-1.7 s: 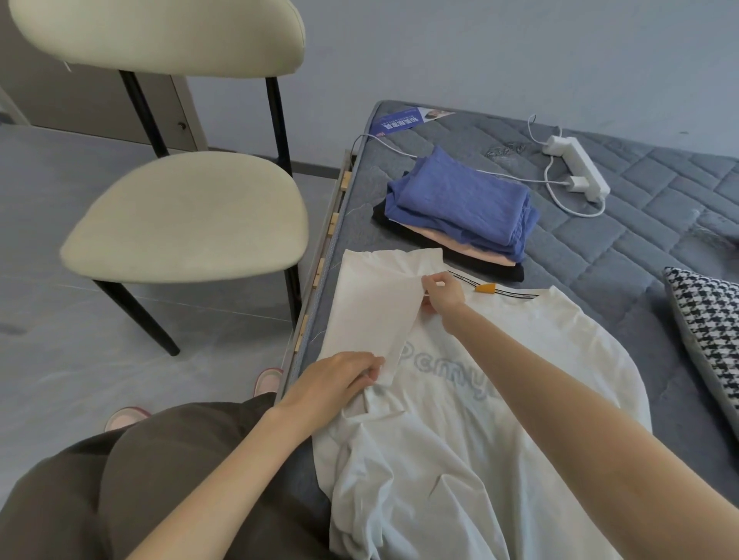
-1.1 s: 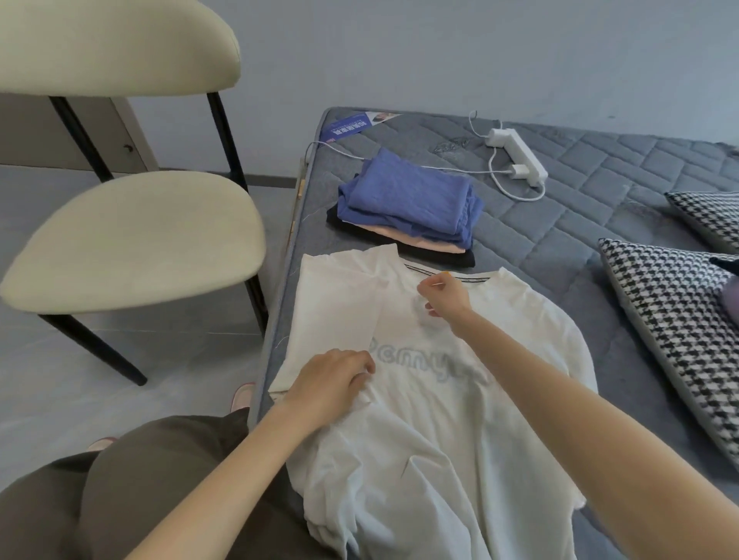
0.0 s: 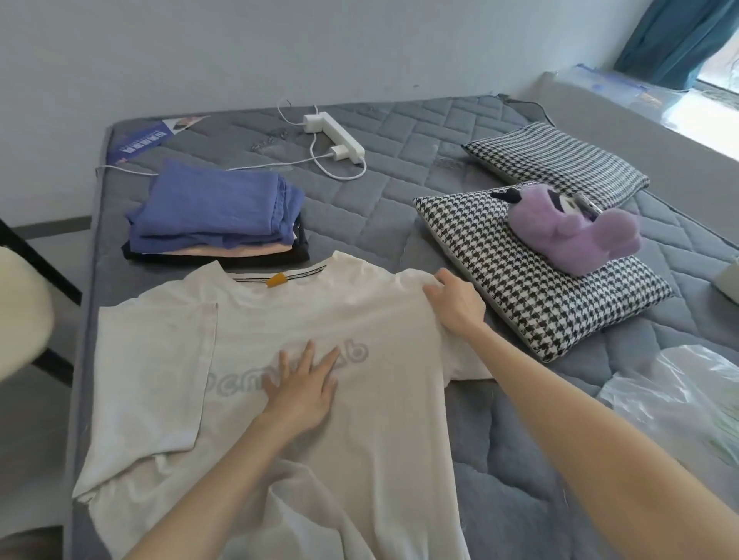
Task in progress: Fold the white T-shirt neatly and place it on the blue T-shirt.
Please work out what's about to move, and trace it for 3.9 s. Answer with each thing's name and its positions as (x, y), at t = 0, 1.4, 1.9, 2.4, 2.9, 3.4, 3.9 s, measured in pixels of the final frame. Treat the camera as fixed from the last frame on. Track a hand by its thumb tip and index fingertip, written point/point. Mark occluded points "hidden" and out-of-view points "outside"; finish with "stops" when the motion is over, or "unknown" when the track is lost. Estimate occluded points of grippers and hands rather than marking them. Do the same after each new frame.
left hand: (335, 373)/(337, 344) (365, 384)/(370, 351) (452, 428)/(419, 392) (435, 436)/(431, 427) (452, 428)/(435, 399) (437, 415)/(436, 400) (443, 407)/(441, 394)
right hand: (431, 284)/(436, 292) (527, 292)/(534, 306) (507, 311)/(519, 319) (530, 300)/(533, 318) (473, 291)/(463, 284) (397, 279)/(399, 285) (404, 266)/(406, 269)

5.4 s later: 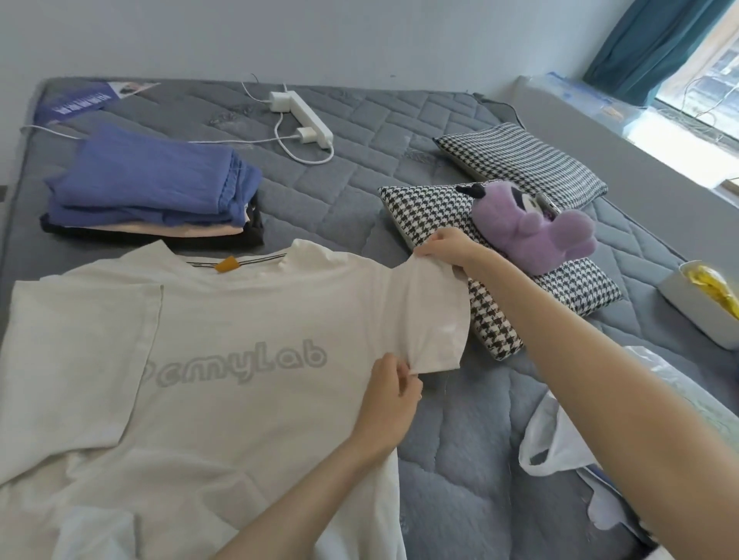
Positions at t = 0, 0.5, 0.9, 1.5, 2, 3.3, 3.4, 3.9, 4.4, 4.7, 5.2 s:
white T-shirt with printed logo: (237, 421) (214, 423) (217, 422) (220, 427) (214, 427) (223, 417) (223, 417) (225, 413) (202, 365) (212, 342) (223, 307)
left hand: (410, 373)/(408, 377) (319, 387)/(318, 401) (296, 373)/(299, 381) (283, 387)/(284, 389) (282, 387)/(283, 392) (139, 308)/(127, 271) (147, 305)/(125, 254) (150, 304)/(117, 281) (101, 184)/(84, 195) (95, 168)/(92, 180) (132, 156)/(103, 112)
right hand: (415, 251)/(429, 248) (330, 259)/(329, 253) (347, 362)/(360, 327) (395, 407)/(380, 395) (320, 365)/(309, 332) (301, 301)/(329, 237) (302, 302)/(328, 232) (301, 301)/(331, 262) (328, 201)/(342, 201) (335, 192)/(347, 194) (334, 183)/(352, 157)

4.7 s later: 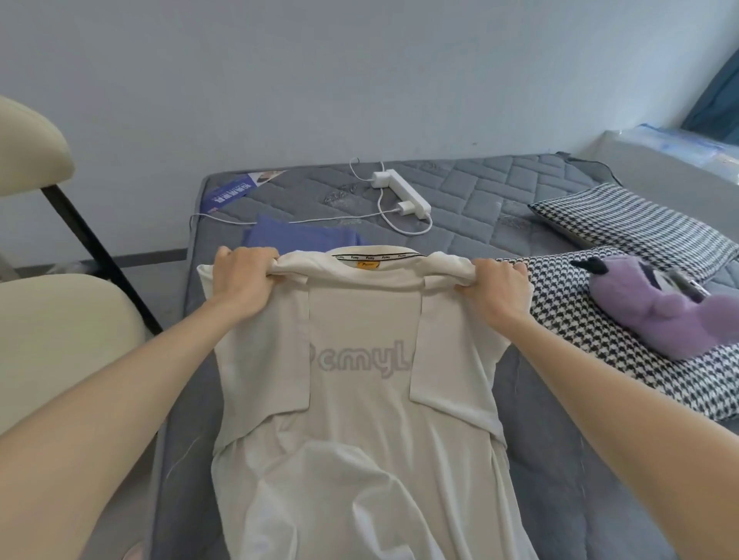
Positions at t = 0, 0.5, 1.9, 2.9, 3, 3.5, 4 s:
white T-shirt with printed logo: (364, 421) (364, 386) (369, 482) (337, 555) (335, 555) (353, 522) (339, 514)
left hand: (274, 263)/(273, 272) (291, 247)/(275, 214) outside outside outside outside outside
right hand: (462, 276)/(471, 277) (453, 264)/(469, 239) outside outside outside outside outside

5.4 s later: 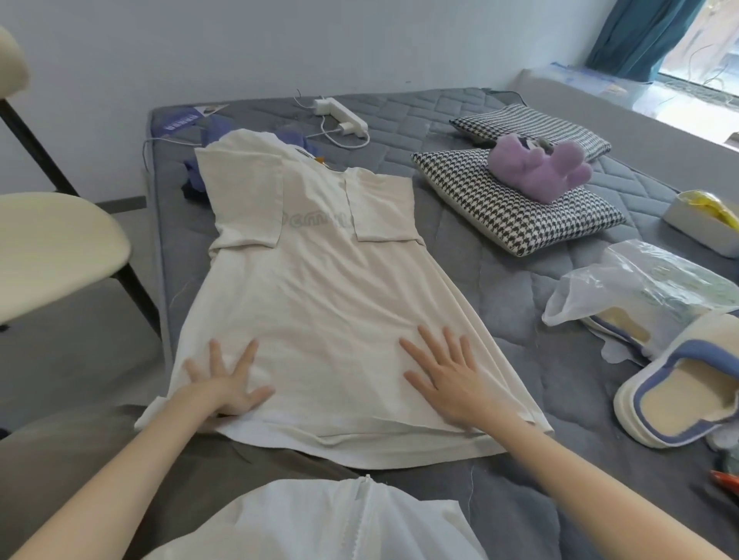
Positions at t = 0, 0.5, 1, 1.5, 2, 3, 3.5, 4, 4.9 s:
white T-shirt with printed logo: (329, 306) (326, 308) (327, 305) (326, 296) (322, 278) (323, 273) (325, 272) (341, 332) (347, 336)
left hand: (273, 383)/(251, 337) (303, 305)/(293, 273) (264, 279)/(249, 257) (240, 248)/(237, 238) (255, 168)/(243, 127) (253, 157)/(249, 155) (233, 182)/(236, 181) (225, 297)/(251, 275) (212, 330)/(233, 299)
right hand: (410, 369)/(404, 336) (336, 296)/(333, 271) (372, 269)/(373, 250) (393, 230)/(386, 227) (363, 190)/(367, 177) (364, 179)/(371, 177) (392, 161)/(402, 157) (416, 284)/(409, 275) (350, 311)/(354, 291)

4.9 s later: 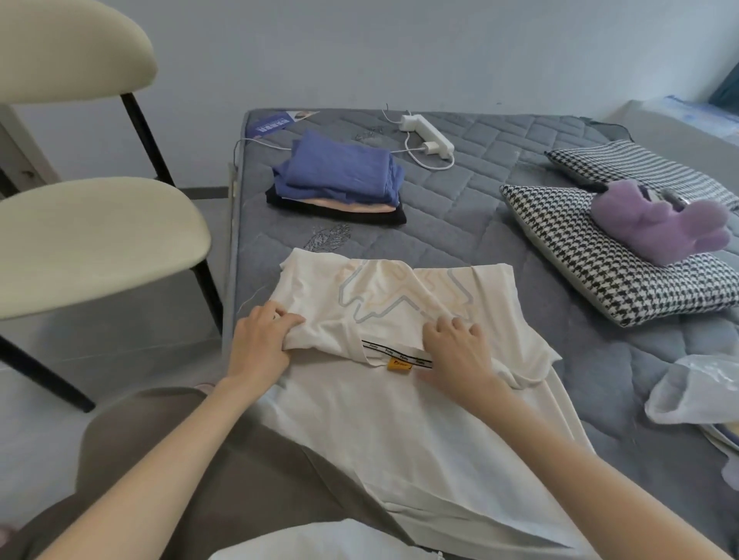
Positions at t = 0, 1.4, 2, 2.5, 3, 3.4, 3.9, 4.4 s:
white T-shirt with printed logo: (404, 375) (410, 380) (403, 373) (409, 362) (401, 363) (387, 363) stops
left hand: (274, 349)/(298, 319) (230, 361)/(267, 345) (278, 290)/(275, 278) (298, 252)/(288, 258) (291, 254)/(279, 244) (358, 282)/(353, 256) (352, 275)/(343, 253) (349, 276)/(341, 255)
right hand: (418, 357)/(425, 335) (340, 383)/(323, 367) (351, 306)/(341, 299) (340, 283)/(340, 257) (377, 286)/(377, 268) (476, 268)/(475, 255) (500, 269)/(488, 272) (514, 265)/(515, 272)

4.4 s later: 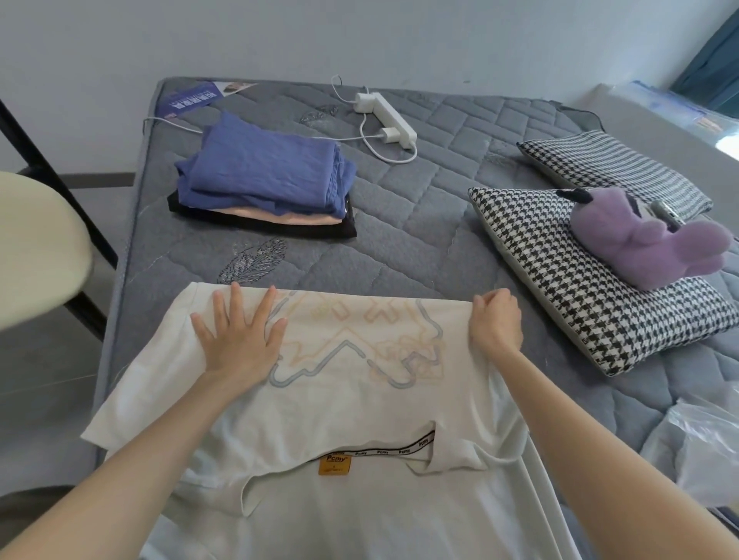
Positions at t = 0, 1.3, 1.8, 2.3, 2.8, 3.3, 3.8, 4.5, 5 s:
white T-shirt with printed logo: (335, 427) (331, 431) (334, 435) (331, 449) (338, 459) (338, 479) (333, 478) (337, 469) (342, 442)
left hand: (279, 316)/(270, 286) (278, 318)/(269, 289) (262, 341)/(254, 304) (323, 376)/(302, 338) (433, 480)/(443, 463) (315, 406)/(328, 374) (276, 478)/(269, 420) (248, 330)/(256, 291) (226, 300)/(232, 289)
right hand: (486, 295)/(487, 302) (490, 312)/(499, 317) (514, 331)/(506, 363) (509, 381)/(528, 403) (542, 421)/(549, 422) (436, 409)/(427, 374) (390, 463)/(380, 419) (447, 325)/(437, 297) (455, 313)/(453, 309)

